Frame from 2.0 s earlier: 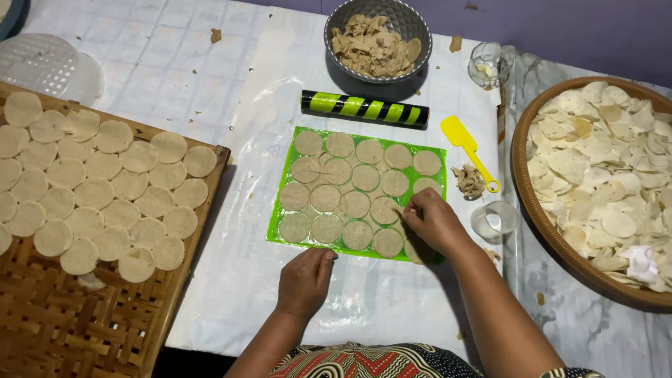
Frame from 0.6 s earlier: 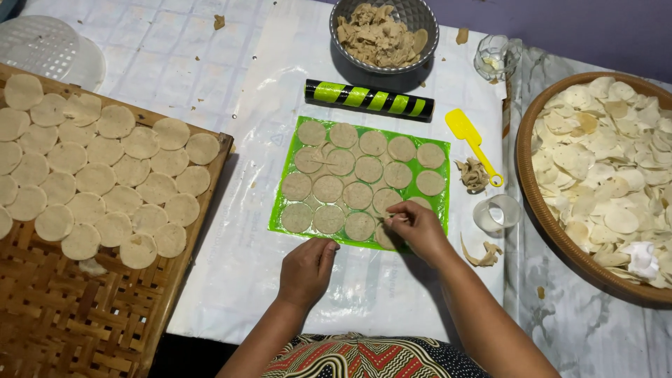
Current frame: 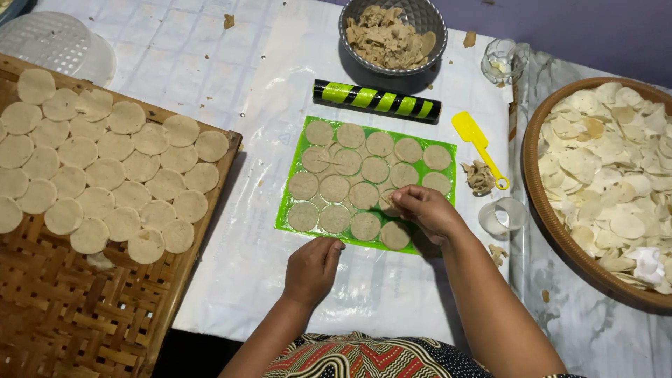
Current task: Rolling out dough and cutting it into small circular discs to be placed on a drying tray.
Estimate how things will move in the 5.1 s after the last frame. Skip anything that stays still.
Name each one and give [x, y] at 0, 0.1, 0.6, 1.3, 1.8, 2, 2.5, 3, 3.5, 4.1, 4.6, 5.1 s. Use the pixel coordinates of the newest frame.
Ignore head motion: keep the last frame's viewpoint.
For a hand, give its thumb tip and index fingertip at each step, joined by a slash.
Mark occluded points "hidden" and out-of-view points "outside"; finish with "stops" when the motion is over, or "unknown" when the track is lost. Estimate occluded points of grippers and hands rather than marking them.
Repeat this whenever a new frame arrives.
bunch of dough trimmings: [393, 201] [391, 204] [386, 191] [402, 177] [399, 171] [394, 172] [405, 152] [367, 174] [370, 175] [351, 219] [384, 165] [359, 164]
left hand: [338, 244]/[342, 248] [338, 243]/[341, 248] [338, 244]/[341, 249] [338, 246]/[339, 247] [339, 248]/[339, 248] [340, 248]/[340, 248] [336, 246]/[337, 247] [314, 237]/[327, 237] [289, 250]/[294, 256] stops
right hand: [395, 197]/[392, 198] [391, 209]/[393, 203] [388, 193]/[386, 184] [415, 175]/[413, 168] [406, 166]/[410, 157] [396, 172]/[401, 162] [419, 146]/[413, 145] [371, 171]/[371, 164] [376, 172]/[372, 171] [348, 220]/[352, 218] [391, 160]/[392, 160] [360, 163]/[363, 162]

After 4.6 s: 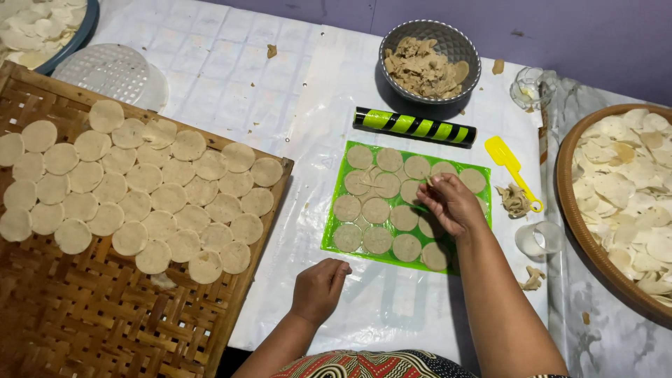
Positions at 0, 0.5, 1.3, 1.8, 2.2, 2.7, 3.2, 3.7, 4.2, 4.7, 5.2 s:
yellow plastic spatula: [513, 171] [513, 171] [513, 171] [513, 171] [513, 171] [513, 171] [513, 171] [513, 171] [506, 167] [529, 196] [532, 306]
bunch of dough trimmings: [428, 184] [401, 182] [363, 221] [381, 181] [360, 204] [392, 166] [452, 138] [493, 190] stops
left hand: [345, 267]/[346, 271] [344, 265]/[346, 270] [343, 264]/[343, 268] [343, 264]/[344, 268] [344, 265]/[345, 268] [344, 265]/[345, 268] [343, 265]/[345, 270] [340, 266]/[342, 270] [343, 266]/[345, 271] [348, 263]/[349, 269] [407, 277]/[405, 291]
right hand: [437, 179]/[436, 179] [403, 181]/[406, 180] [369, 224]/[372, 218] [396, 170]/[383, 180] [359, 206]/[360, 204] [410, 162]/[399, 155] [475, 136]/[468, 129] [507, 176]/[509, 177] [506, 182]/[514, 177] [522, 210]/[523, 186] [535, 321]/[523, 295]

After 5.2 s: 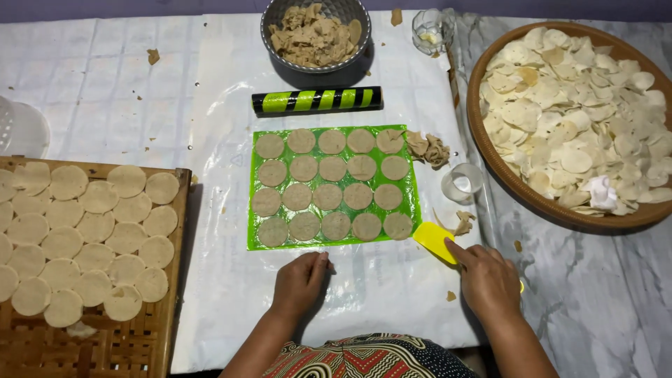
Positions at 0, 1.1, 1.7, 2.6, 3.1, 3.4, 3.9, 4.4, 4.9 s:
yellow plastic spatula: [452, 254] [401, 271] [262, 286] [277, 273] [242, 279] [318, 252] [379, 248] [352, 248] [207, 289]
round dough disc: [398, 226] [357, 250] [243, 246] outside outside stops
round dough disc: [388, 196] [388, 196] [388, 196] [388, 196] [388, 196] [388, 196] [388, 196] [368, 202] [248, 246]
left hand: [324, 257]/[329, 271] [326, 239]/[356, 252] [229, 244]/[232, 240] outside outside [72, 206]/[59, 181] [233, 267]/[231, 242] [253, 272]/[262, 256] [235, 253]/[238, 245]
right hand: [462, 267]/[450, 245] [413, 276]/[393, 255] [327, 280]/[307, 256] [331, 269]/[321, 255] [325, 287]/[300, 264] [375, 271]/[371, 244] [415, 258]/[411, 237] [393, 253]/[389, 229] [307, 276]/[279, 251]

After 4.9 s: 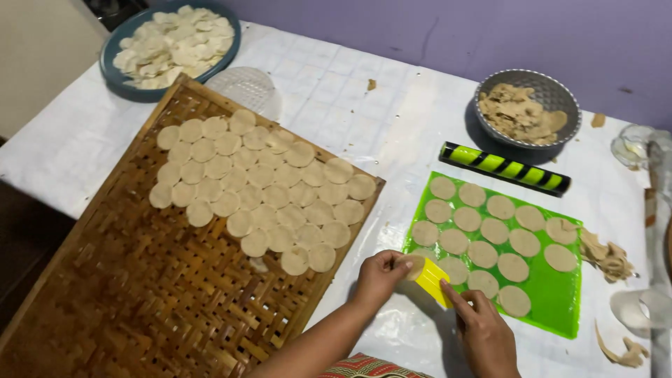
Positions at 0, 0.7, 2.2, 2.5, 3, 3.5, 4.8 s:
yellow plastic spatula: [442, 292] [441, 280] [565, 290] [560, 283] [420, 278] [404, 270] [435, 277]
round dough disc: [412, 267] [241, 220] [201, 228] stops
round dough disc: [561, 257] [561, 257] [561, 257] [545, 248] [387, 253] [238, 192] [144, 162]
left hand: [407, 268]/[408, 263] [234, 226]/[231, 222] [392, 286]/[395, 268] [395, 283]/[402, 270] [378, 252]/[383, 250] [230, 199]/[227, 191] [163, 161]/[147, 155]
right hand: [461, 320]/[444, 285] [453, 303]/[441, 274] [560, 299]/[571, 293] [552, 294]/[564, 281] [422, 296]/[419, 271] [410, 287]/[405, 264] [435, 294]/[436, 272]

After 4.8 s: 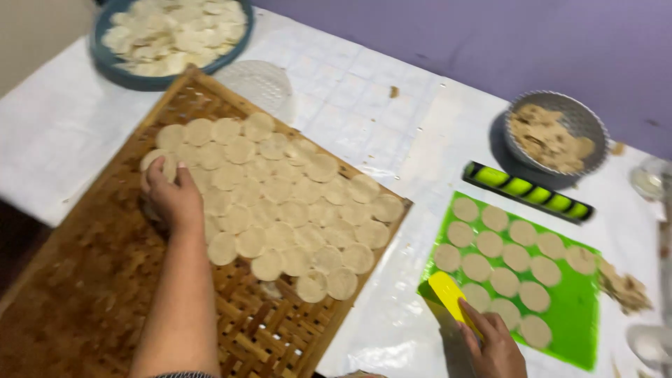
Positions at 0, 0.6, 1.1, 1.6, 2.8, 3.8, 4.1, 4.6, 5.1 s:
yellow plastic spatula: [461, 311] [592, 316] [594, 294] [526, 318] [420, 297] [466, 296] [567, 325] [558, 314] [518, 301]
round dough disc: [581, 259] [581, 259] [586, 264] [504, 290] [148, 189] [142, 186] stops
round dough disc: [545, 271] [545, 271] [545, 271] [545, 271] [545, 271] [545, 271] [545, 271] [545, 271] [484, 263]
left hand: [181, 167]/[164, 160] [443, 348]/[451, 337] [462, 350]/[469, 340] [460, 287]/[477, 306] [143, 191]/[135, 183] [259, 231]/[250, 209] [363, 301]/[369, 279] [387, 324]/[396, 302] [393, 291]/[402, 287]
right hand: [460, 329]/[462, 305] [590, 327]/[596, 317] [587, 302]/[596, 290] [527, 334]/[530, 310] [419, 310]/[423, 288] [463, 317]/[470, 294] [556, 334]/[567, 326] [559, 325]/[564, 317] [513, 320]/[520, 296]

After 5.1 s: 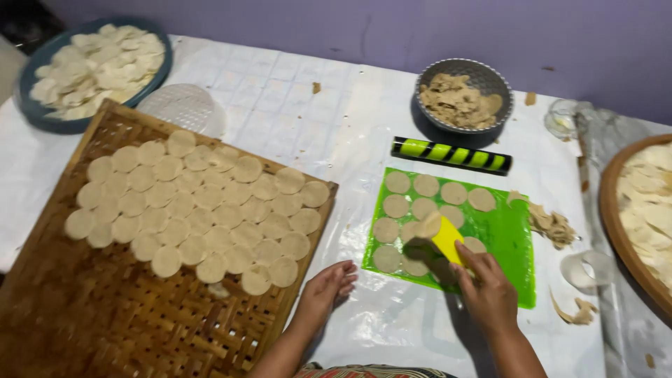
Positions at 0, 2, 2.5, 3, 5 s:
yellow plastic spatula: [457, 252] [385, 261] [494, 255] [500, 223] hidden
round dough disc: [428, 225] [71, 206] hidden hidden hidden
round dough disc: [481, 200] [481, 200] [481, 200] [481, 200] [100, 182]
left hand: [339, 271]/[352, 265] [88, 207]/[61, 204] [296, 277]/[295, 253] [335, 298]/[337, 277] [76, 183]/[77, 180]
right hand: [456, 271]/[457, 247] [389, 281]/[386, 259] [490, 267]/[500, 258] [496, 230]/[503, 222] unknown

